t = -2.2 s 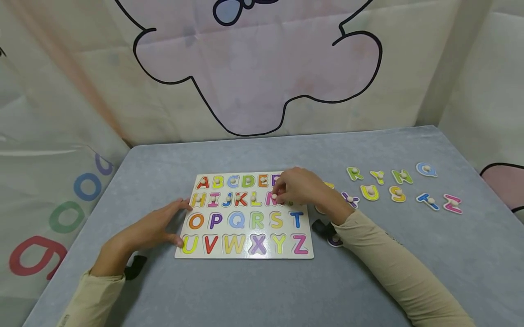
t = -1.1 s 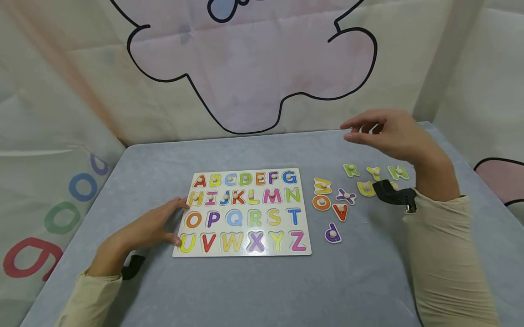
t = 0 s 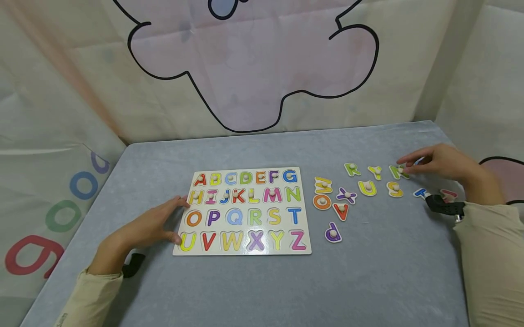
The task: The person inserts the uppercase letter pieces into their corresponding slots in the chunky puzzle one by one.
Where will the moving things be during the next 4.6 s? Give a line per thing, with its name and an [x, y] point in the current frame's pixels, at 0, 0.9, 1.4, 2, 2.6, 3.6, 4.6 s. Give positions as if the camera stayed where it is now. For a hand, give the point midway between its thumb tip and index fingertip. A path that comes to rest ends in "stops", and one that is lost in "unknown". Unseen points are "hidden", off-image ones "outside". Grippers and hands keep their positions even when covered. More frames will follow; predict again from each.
green letter N piece: [399, 172] [392, 168] [385, 166] [367, 163] [313, 178] [293, 194] [293, 194]
right hand: [408, 168] [401, 168] [393, 167] [375, 165] [321, 180] [297, 195] [327, 172]

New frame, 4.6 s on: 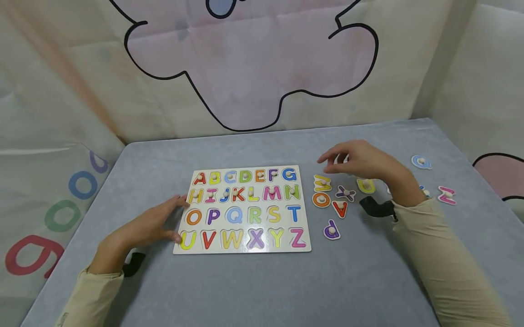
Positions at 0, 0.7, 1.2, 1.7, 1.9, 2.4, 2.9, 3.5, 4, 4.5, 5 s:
orange letter O piece: [321, 200] [321, 200] [319, 203] [319, 203] [320, 202] [307, 194] [239, 203] [195, 217] stops
right hand: [325, 170] [328, 201] [325, 204] [325, 206] [324, 206] [309, 197] [239, 205] [195, 220] [194, 219] [192, 216] [250, 199]

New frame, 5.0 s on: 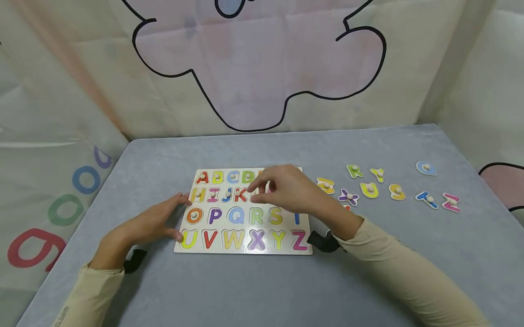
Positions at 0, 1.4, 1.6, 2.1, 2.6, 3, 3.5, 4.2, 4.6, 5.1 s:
purple letter P piece: [334, 233] [334, 233] [334, 233] [334, 233] [333, 234] [330, 233] [325, 225] [324, 218] [319, 214] [257, 209]
right hand: [252, 198] [358, 156] [367, 152] [392, 154] [338, 238] [332, 234] [328, 230] [328, 222] [324, 216] [260, 212]

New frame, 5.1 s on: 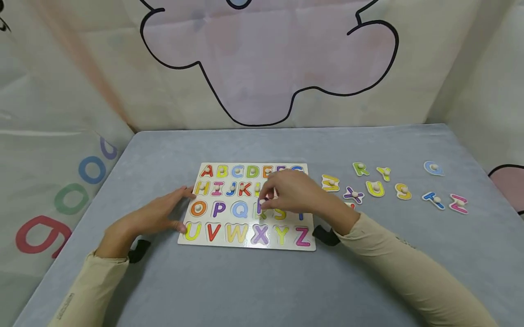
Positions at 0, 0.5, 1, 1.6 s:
purple letter P piece: [262, 204] [219, 207] stops
right hand: [265, 208] [222, 207] [220, 210] [219, 211]

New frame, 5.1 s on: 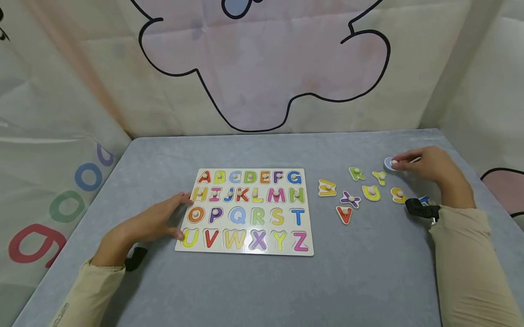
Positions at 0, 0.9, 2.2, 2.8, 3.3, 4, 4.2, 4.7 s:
light blue letter Q piece: [393, 163] [325, 159] [256, 193] [239, 210] [237, 214] stops
right hand: [398, 163] [330, 160] [256, 195] [239, 211] [238, 217] [238, 218] [239, 218] [247, 206]

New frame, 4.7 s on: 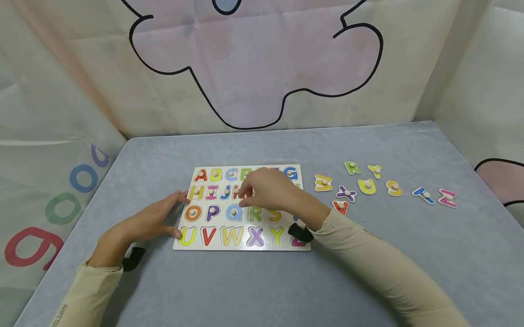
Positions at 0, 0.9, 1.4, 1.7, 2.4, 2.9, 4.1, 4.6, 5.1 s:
green letter R piece: [352, 167] [352, 167] [352, 167] [352, 167] [351, 167] [348, 161] [313, 170] [288, 176] [268, 188]
right hand: [243, 204] [336, 157] [371, 144] [361, 157] [356, 166] [352, 160] [319, 170] [292, 177] [271, 189]

